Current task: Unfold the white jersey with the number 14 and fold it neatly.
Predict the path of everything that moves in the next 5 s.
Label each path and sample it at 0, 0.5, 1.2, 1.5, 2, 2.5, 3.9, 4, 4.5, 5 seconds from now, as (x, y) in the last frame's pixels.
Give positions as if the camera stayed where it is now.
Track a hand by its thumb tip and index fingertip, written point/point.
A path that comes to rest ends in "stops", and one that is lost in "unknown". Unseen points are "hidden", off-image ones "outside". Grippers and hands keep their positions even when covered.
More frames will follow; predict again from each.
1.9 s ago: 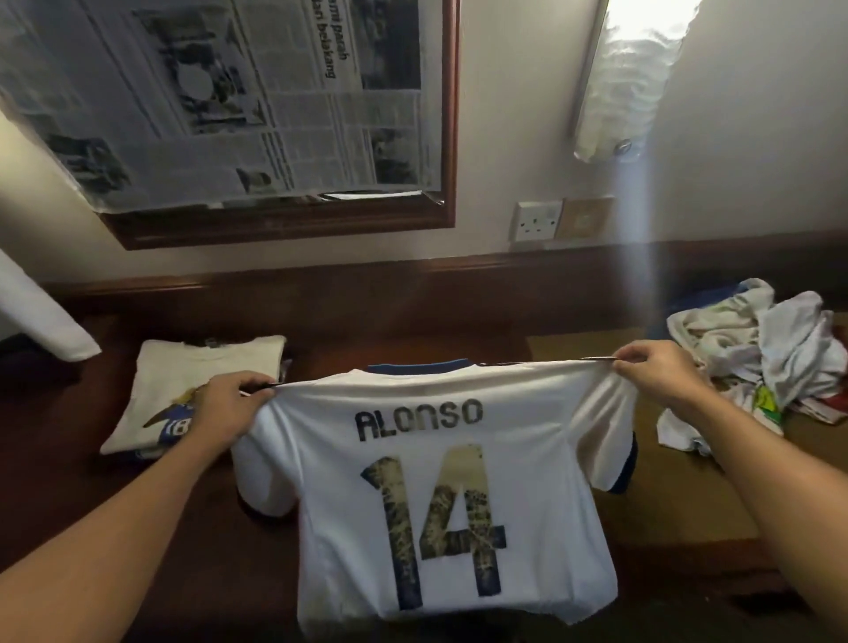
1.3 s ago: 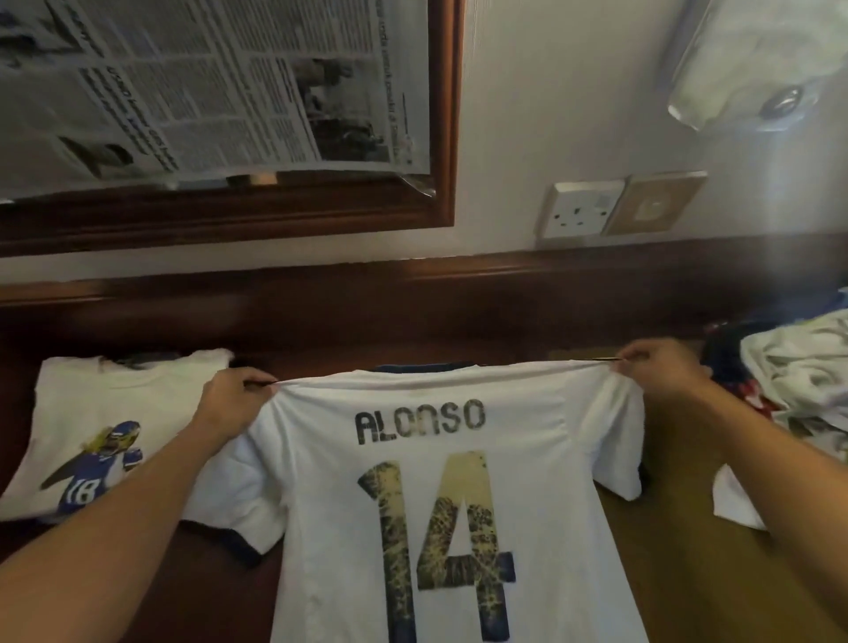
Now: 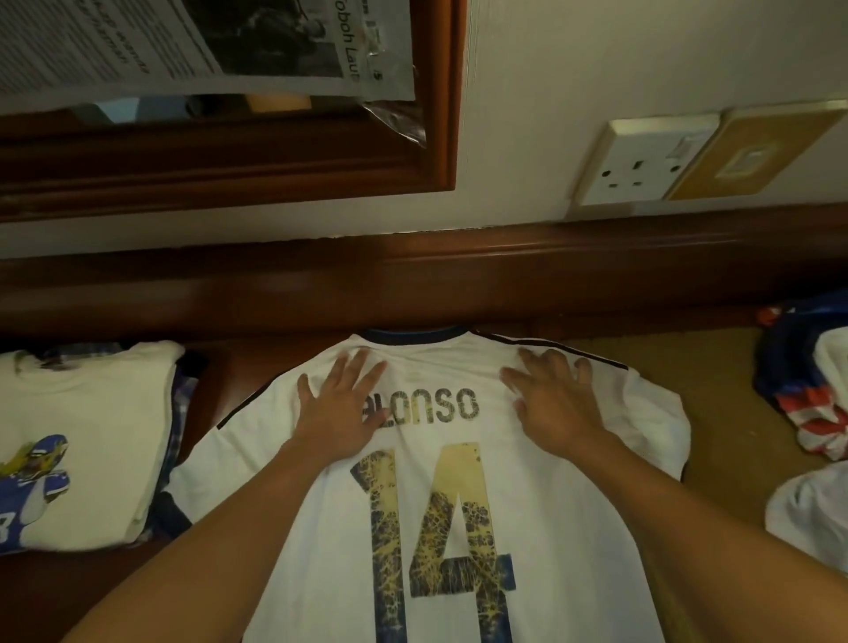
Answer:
white jersey with number 14: (440, 537) (438, 540) (429, 558) (431, 585) (431, 616) (435, 631) (412, 620) (416, 607) (415, 575) (433, 562)
left hand: (388, 404)/(382, 359) (374, 416)/(362, 371) (350, 594)/(346, 535) outside outside outside outside outside (189, 572)/(192, 547) (332, 450)/(320, 401)
right hand: (517, 399)/(504, 365) (502, 391)/(506, 347) (516, 540)/(519, 479) (618, 636)/(623, 609) outside outside (249, 524)/(246, 494) (257, 490)/(248, 468) (352, 439)/(352, 412) (634, 423)/(683, 426)

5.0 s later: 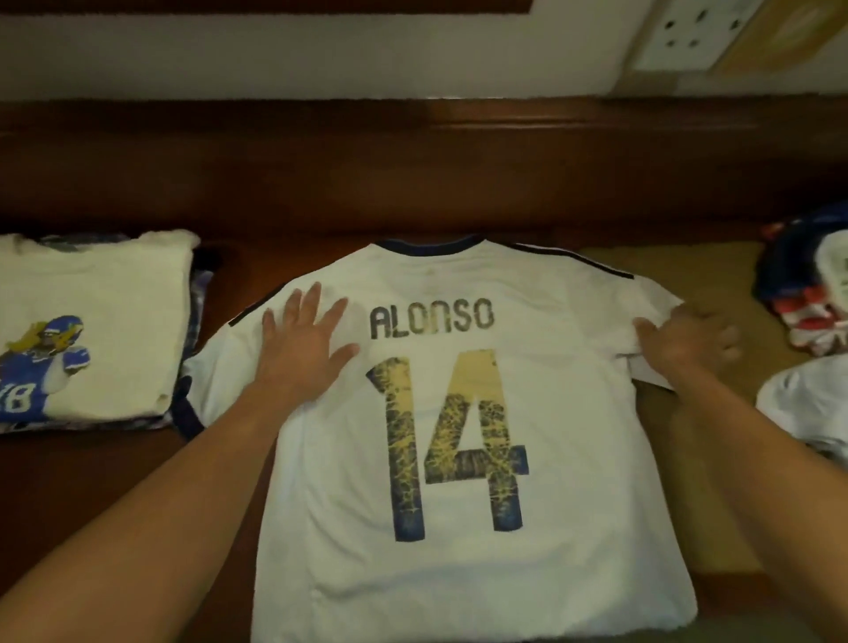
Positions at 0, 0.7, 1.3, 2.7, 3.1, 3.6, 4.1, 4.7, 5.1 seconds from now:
white jersey with number 14: (453, 444) (471, 422) (473, 431) (437, 460) (439, 480) (458, 474) (472, 461) (489, 459) (492, 451)
left hand: (355, 341)/(341, 296) (377, 331)/(363, 290) (344, 372)/(329, 330) (283, 616)/(272, 609) (266, 614)/(266, 613) (284, 640)/(283, 636) (303, 642)/(297, 635) outside/(321, 637) outside/(366, 626)
right hand: (645, 320)/(689, 323) (664, 321)/(698, 311) (558, 343)/(555, 323) (207, 405)/(222, 383) (240, 369)/(251, 364) (321, 355)/(341, 339) (367, 320)/(373, 319) (423, 322)/(429, 319) (472, 337)/(486, 345)

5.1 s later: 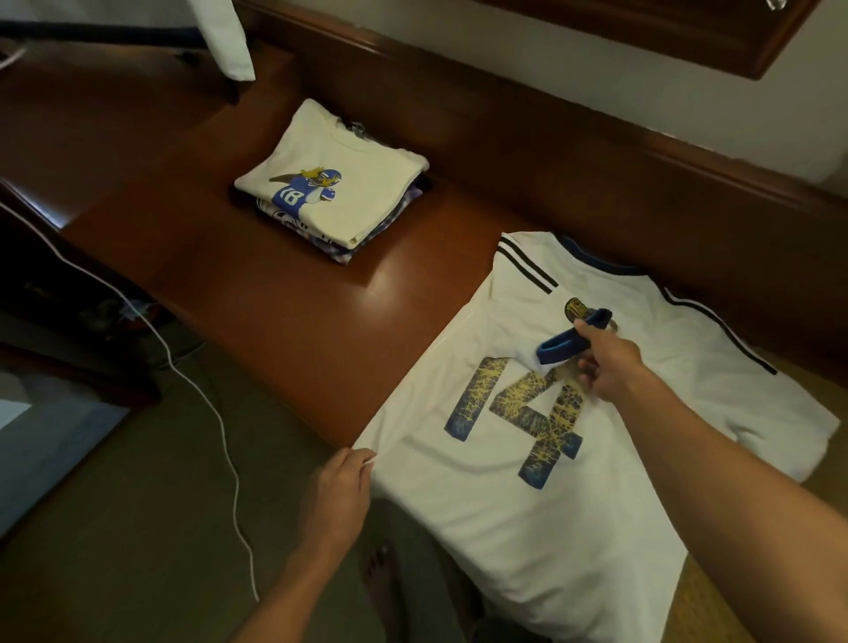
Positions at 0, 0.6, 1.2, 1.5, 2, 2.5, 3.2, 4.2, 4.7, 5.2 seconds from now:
white jersey with number 14: (533, 411) (538, 413) (537, 414) (537, 422) (542, 420) (546, 441) (544, 450) (547, 452) (547, 431) (553, 421)
left hand: (368, 462)/(373, 451) (385, 480)/(388, 462) (397, 485)/(397, 476) (390, 493)/(386, 487) (373, 520)/(370, 509) (370, 563)/(371, 542) (363, 561)/(365, 546) (357, 509)/(360, 499) (414, 432)/(407, 428) (470, 375)/(475, 346)
right hand: (572, 325)/(579, 342) (605, 332)/(605, 331) (598, 339)/(614, 345) (493, 389)/(497, 409) (428, 435)/(430, 453) (427, 453)/(432, 472) (457, 461)/(461, 483) (486, 446)/(485, 465) (504, 372)/(507, 379) (593, 344)/(627, 345)

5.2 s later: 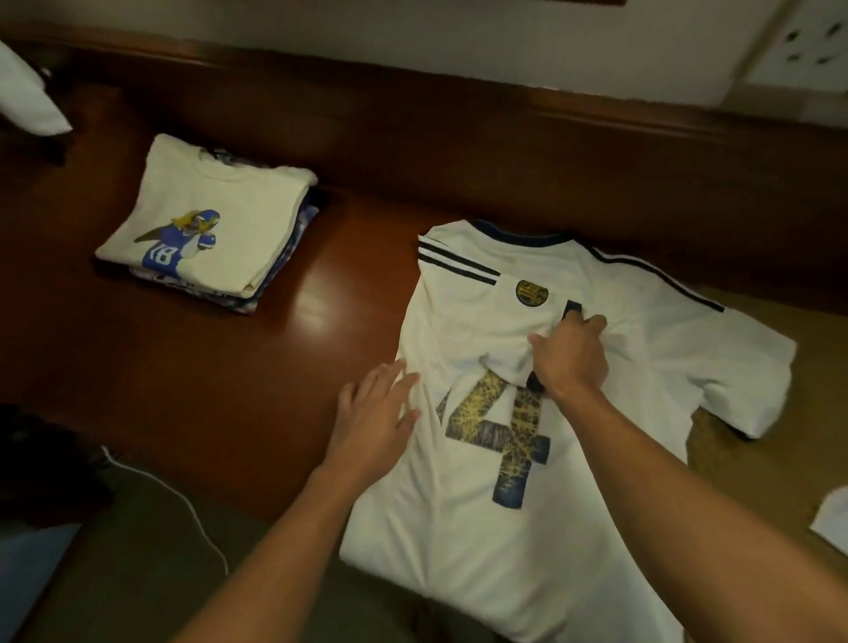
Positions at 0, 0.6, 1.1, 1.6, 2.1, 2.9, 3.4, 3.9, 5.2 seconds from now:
white jersey with number 14: (517, 427) (510, 421) (510, 417) (511, 426) (525, 424) (581, 442) (543, 430) (518, 422) (492, 423)
left hand: (416, 405)/(414, 370) (427, 260)/(435, 233) (447, 229)/(441, 219) (450, 267)/(463, 238) (536, 301)/(546, 295) (761, 396)/(757, 372) (672, 331)/(641, 341) (582, 310)/(574, 305) (509, 310)/(496, 288)
right hand: (537, 331)/(572, 322) (553, 316)/(568, 324) (581, 328)/(584, 340) (583, 341)/(596, 343) (701, 487)/(717, 486) (695, 608)/(702, 627) (675, 618)/(674, 625) (598, 576)/(594, 576) (556, 603)/(566, 604)

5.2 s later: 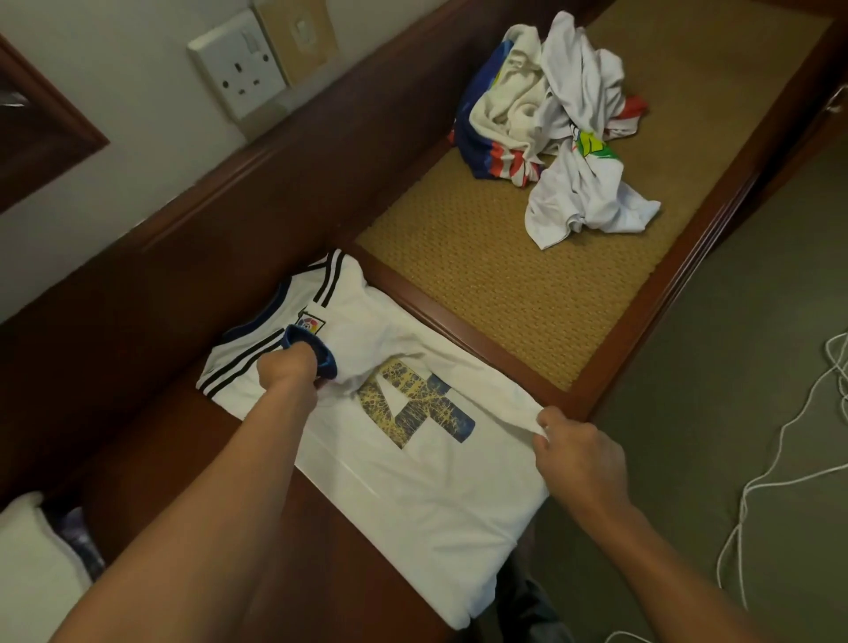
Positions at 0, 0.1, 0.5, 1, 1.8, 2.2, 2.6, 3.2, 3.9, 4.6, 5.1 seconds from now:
white jersey with number 14: (398, 414) (396, 414) (387, 417) (389, 419) (390, 422) (389, 421) (390, 418) (377, 416) (375, 416) (378, 410) (375, 409)
left hand: (313, 354)/(290, 356) (291, 354)/(277, 352) (318, 369)/(275, 382) (294, 393)/(274, 394) (423, 452)/(443, 430) (439, 442)/(445, 435) (430, 466)/(448, 457) (318, 449)/(312, 423) (215, 382)/(195, 401) (261, 380)/(255, 399) (263, 389)/(221, 381)
right hand: (539, 426)/(542, 419) (544, 433)/(550, 416) (521, 480)/(519, 469) (517, 508)/(532, 505) (524, 531)/(530, 543) (530, 555)/(536, 563) (569, 475)/(572, 468) (443, 438)/(438, 417) (336, 268)/(318, 253) (333, 297)/(327, 285) (349, 304)/(331, 292)

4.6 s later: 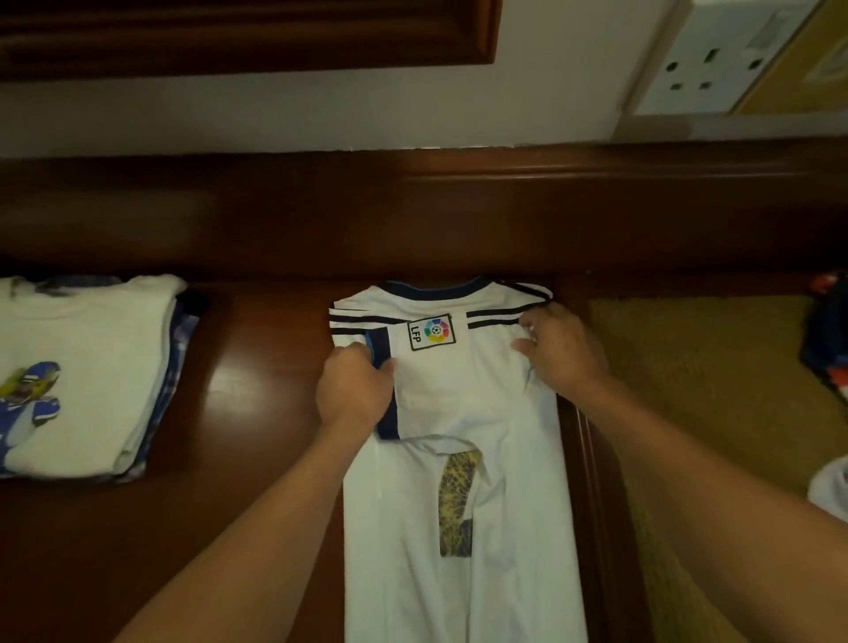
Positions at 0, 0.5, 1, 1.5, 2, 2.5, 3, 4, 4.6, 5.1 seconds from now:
white jersey with number 14: (457, 484) (457, 488) (450, 518) (440, 563) (440, 583) (448, 530) (450, 604) outside (433, 622) (441, 490)
left hand: (391, 355)/(372, 364) (386, 369)/(362, 327) (388, 529)/(389, 512) outside outside outside outside outside outside (340, 522)/(340, 500)
right hand: (518, 338)/(523, 320) (529, 368)/(522, 338) (528, 579)/(527, 542) outside outside outside outside outside outside (546, 498)/(534, 503)

